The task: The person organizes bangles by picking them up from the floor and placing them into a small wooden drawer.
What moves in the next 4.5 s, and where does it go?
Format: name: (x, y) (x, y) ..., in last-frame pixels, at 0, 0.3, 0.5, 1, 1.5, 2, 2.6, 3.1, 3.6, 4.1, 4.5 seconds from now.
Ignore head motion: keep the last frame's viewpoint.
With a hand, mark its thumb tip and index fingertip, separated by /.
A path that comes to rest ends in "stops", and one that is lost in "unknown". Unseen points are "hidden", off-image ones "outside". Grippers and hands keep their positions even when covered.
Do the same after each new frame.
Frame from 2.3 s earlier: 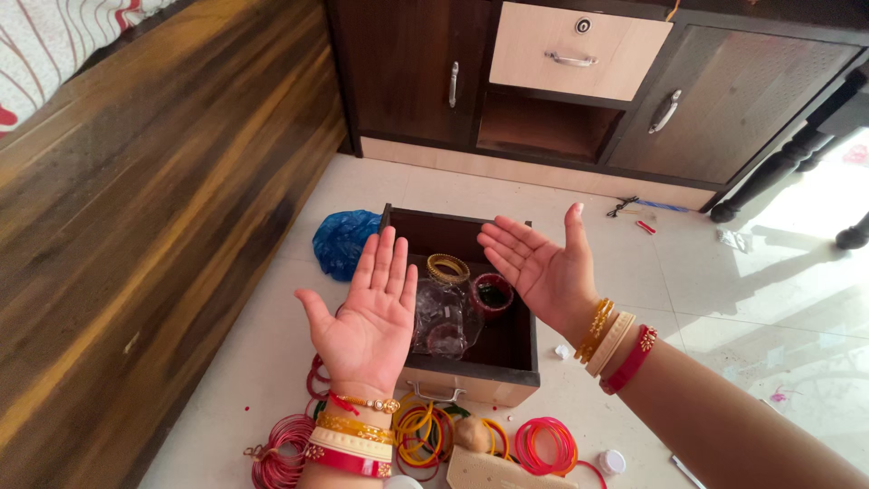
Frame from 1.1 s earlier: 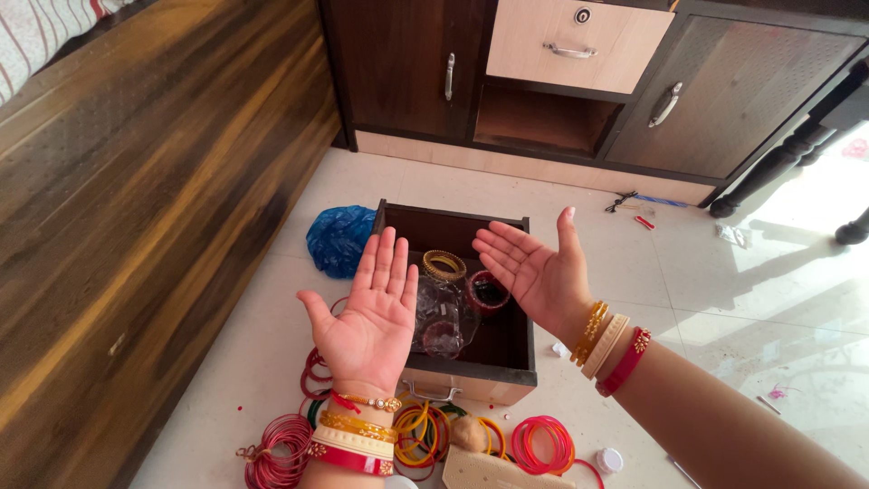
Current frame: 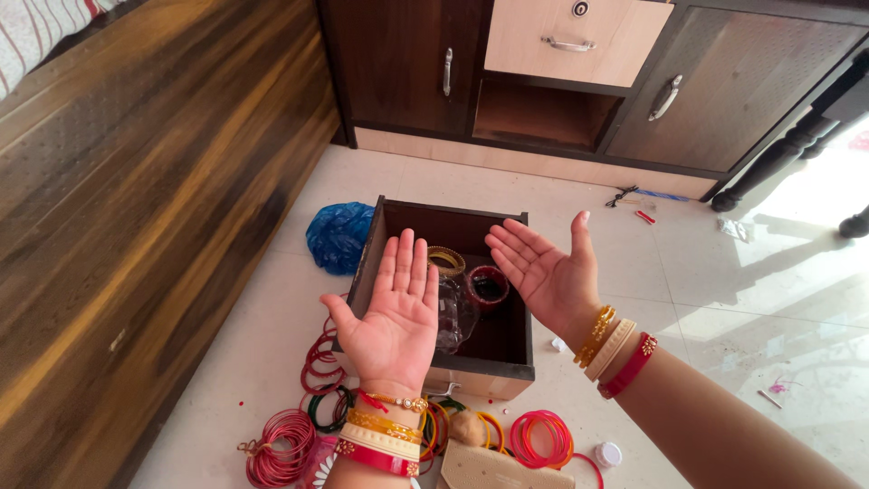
dark wooden drawer: (445, 295) (445, 295) (445, 295) (445, 295) (445, 295) (445, 295) (457, 317) (473, 341) stops
clear plastic bag: (455, 311) (455, 311) (455, 311) (437, 312) (556, 198) (586, 316) stops
wrapped red and green bangle stack: (487, 285) (487, 285) (487, 285) (487, 285) (487, 285) (487, 285) (487, 285) (497, 327) (477, 316) (481, 308) (493, 322)
left hand: (319, 289)/(397, 236) (315, 290)/(394, 235) (311, 293)/(391, 237) (304, 332)/(373, 293) (307, 326)/(378, 290) (485, 373)/(474, 339) (492, 417)/(497, 401) (501, 448)/(510, 432) (474, 369)/(457, 321) (498, 375)/(470, 298) (504, 383)/(489, 309)

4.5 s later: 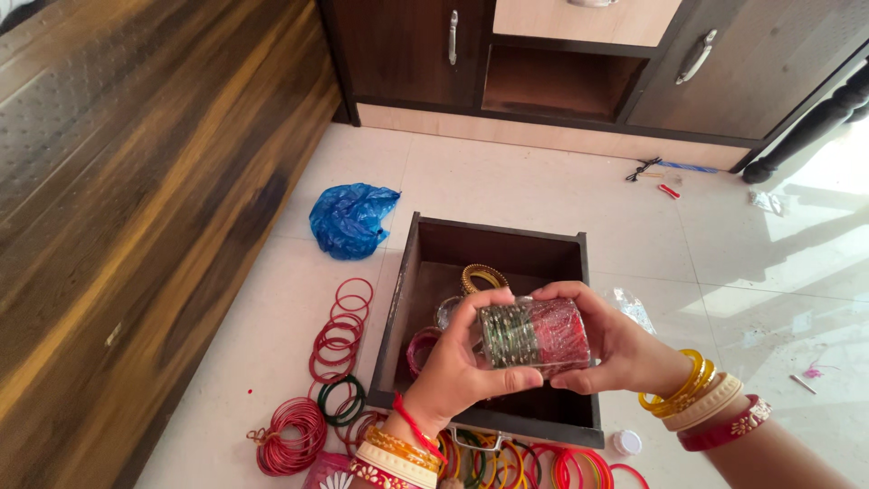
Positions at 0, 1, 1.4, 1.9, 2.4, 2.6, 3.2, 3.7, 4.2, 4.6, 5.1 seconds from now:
gold beaded bangles: (483, 278) (483, 278) (483, 278) (483, 278) (483, 278) (471, 283) (495, 275) (633, 371) (616, 374) stops
wrapped red and green bangle stack: (532, 334) (535, 338) (540, 308) (530, 298) (537, 285) stops
wrapped multicolored bangle stack: (449, 312) (449, 312) (449, 312) (449, 312) (449, 312) (449, 312) (449, 312) (449, 312) (449, 312) (469, 314) (502, 311)
left hand: (531, 382)/(511, 299) (543, 388)/(516, 301) (497, 310)/(442, 275) (419, 336)/(392, 291) (426, 338)/(390, 287) (427, 340)/(389, 288) (419, 333)/(386, 290) (400, 332)/(384, 300) (425, 323)/(416, 298) (461, 325)/(463, 324) (501, 316)/(486, 312)
right hand: (561, 389)/(536, 297) (554, 377)/(534, 292) (557, 346)/(536, 276) (552, 315)/(531, 271) (511, 307)/(491, 259) (490, 311)/(469, 259) (520, 294)/(515, 251) (635, 401)/(641, 379) (614, 408)/(604, 390) (618, 397)/(616, 361) (626, 359)/(644, 311)

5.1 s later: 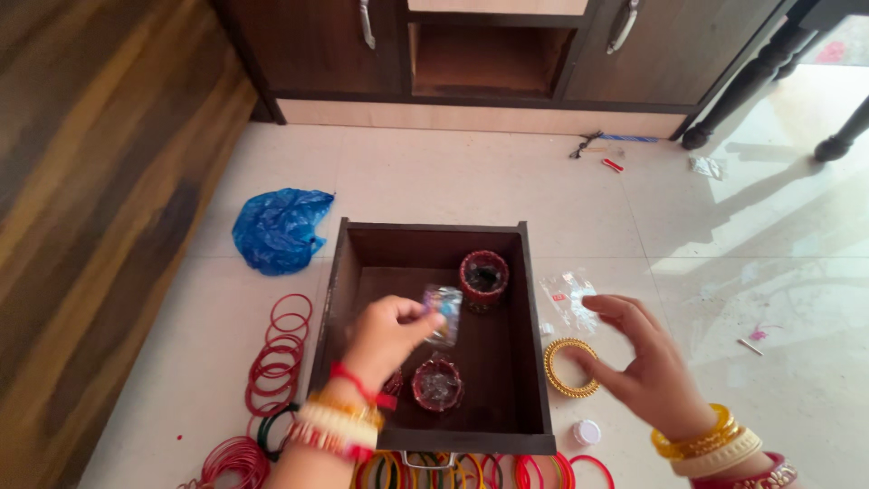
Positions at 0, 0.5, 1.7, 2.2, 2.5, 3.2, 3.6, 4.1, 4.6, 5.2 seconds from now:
wrapped multicolored bangle stack: (440, 315) (521, 381) (438, 274) (434, 282) stops
wrapped red bangle stack: (437, 384) (437, 384) (437, 384) (440, 382) (445, 373) (493, 416) (493, 432) (514, 408) (496, 425) (505, 416)
left hand: (438, 321)/(424, 317) (501, 446)/(488, 331) (437, 300)/(422, 258) (422, 368)/(430, 358) (434, 342)/(439, 344) (518, 473)/(508, 378) (513, 473)/(521, 414) outside/(488, 360) outside/(463, 346) (500, 477)/(488, 373)
right hand: (570, 356)/(584, 302) (512, 438)/(511, 330) (483, 434)/(503, 384) (484, 440)/(502, 389) (489, 443)/(502, 378) (476, 481)/(483, 370) outside/(483, 386) (506, 485)/(506, 352) (561, 445)/(505, 358) (531, 415)/(534, 401)

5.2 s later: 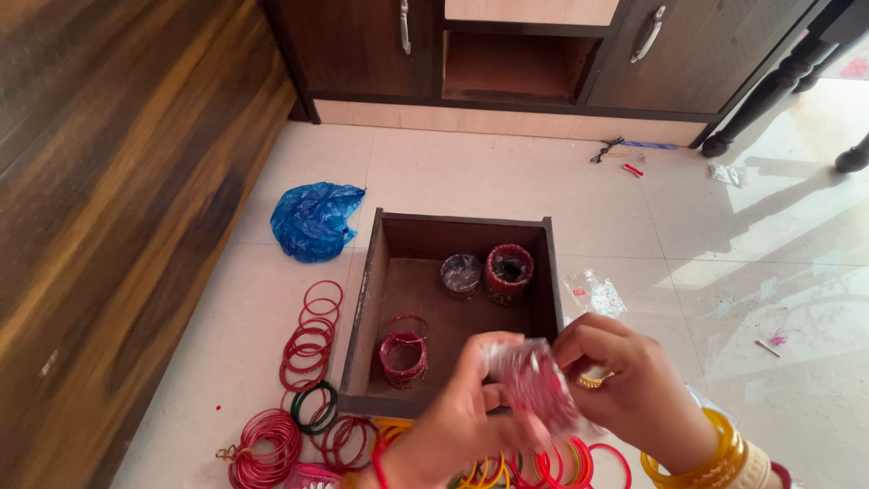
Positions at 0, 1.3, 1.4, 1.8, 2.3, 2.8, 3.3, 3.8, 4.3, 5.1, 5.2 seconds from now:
clear plastic bag: (595, 293) (595, 293) (595, 293) (595, 293) (595, 293) (595, 293) (595, 293) (599, 281) (596, 285) (577, 301) (568, 307)
wrapped red bangle stack: (532, 383) (534, 404) (542, 395) (501, 366) (460, 263) stops
pink and gold bangle stack: (403, 356) (403, 356) (403, 356) (403, 356) (403, 356) (403, 356) (409, 349) (410, 350) (408, 355) (419, 345) (425, 343)
left hand: (532, 423)/(517, 346) (451, 356)/(526, 376) (479, 374)/(525, 374) (472, 350)/(480, 354) (461, 274)/(468, 266) (439, 300)/(433, 284) (419, 382)/(408, 352) (421, 384)/(403, 366) (409, 399)/(387, 381) (403, 382)/(401, 361) (407, 385)/(403, 366)
right hand: (556, 383)/(559, 370) (568, 422)/(534, 382) (585, 396)/(542, 372) (559, 366)/(549, 341) (519, 418)/(512, 395) (513, 419)/(509, 398) (540, 399)/(535, 365) (618, 294)/(617, 297) (653, 294)/(649, 302) (638, 300)/(626, 304) (629, 302)/(620, 306)

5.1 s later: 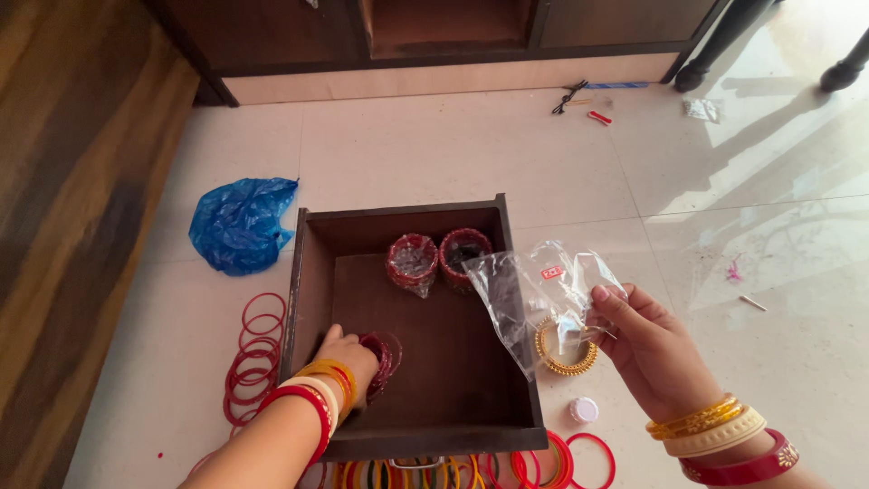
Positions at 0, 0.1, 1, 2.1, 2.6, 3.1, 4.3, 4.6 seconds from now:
clear plastic bag: (540, 299) (530, 308) (464, 354) (414, 455) outside outside outside outside
pink and gold bangle stack: (373, 360) (379, 359) outside outside outside outside outside outside
left hand: (357, 408)/(354, 382) (361, 412)/(356, 389) outside outside outside outside outside outside
right hand: (611, 294)/(597, 299) (600, 298)/(590, 303) (528, 371)/(517, 335) (505, 460)/(484, 467) outside outside/(400, 441) outside/(393, 487) outside

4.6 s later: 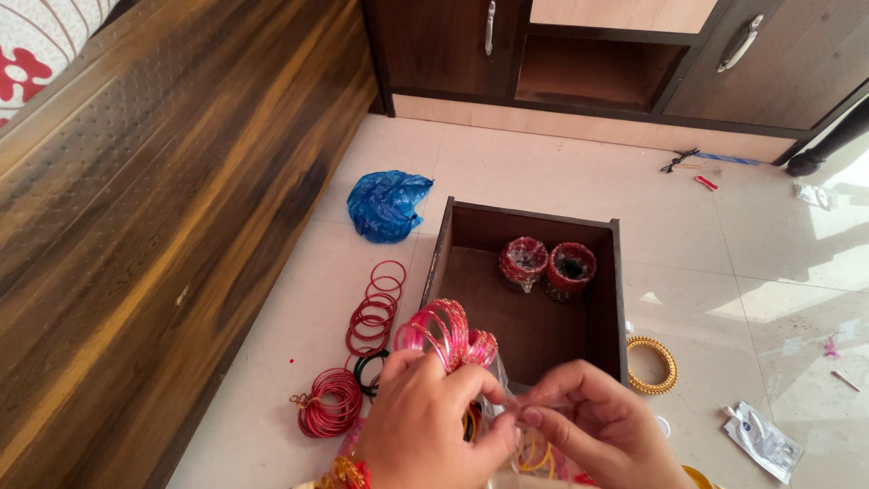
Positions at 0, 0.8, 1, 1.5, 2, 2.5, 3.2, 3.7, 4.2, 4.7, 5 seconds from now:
clear plastic bag: (523, 428) (520, 413) (524, 378) (495, 366) (473, 364) (568, 443) (568, 450) (555, 459) (574, 466) (563, 449) (584, 462)
pink and gold bangle stack: (447, 338) (450, 333) (405, 325) (423, 313) (451, 327) (488, 345) (498, 400) (498, 393) (495, 406) (489, 389) (495, 399)
left hand: (509, 428)/(489, 399) (497, 398)/(483, 390) (450, 346)/(442, 351) (434, 311)/(439, 314) (428, 308)/(417, 303) (539, 484)/(555, 431) (544, 464)/(532, 449) (539, 465)/(533, 465) outside/(529, 481) (528, 456)/(515, 449) outside
right hand: (544, 416)/(541, 395) (572, 395)/(569, 391) (626, 337)/(617, 337) (630, 382)/(641, 277) (529, 425)/(508, 423) (572, 424)/(581, 433) (572, 467)/(563, 467) (586, 465)/(576, 479) outside (611, 468)/(597, 467) (566, 462)/outside

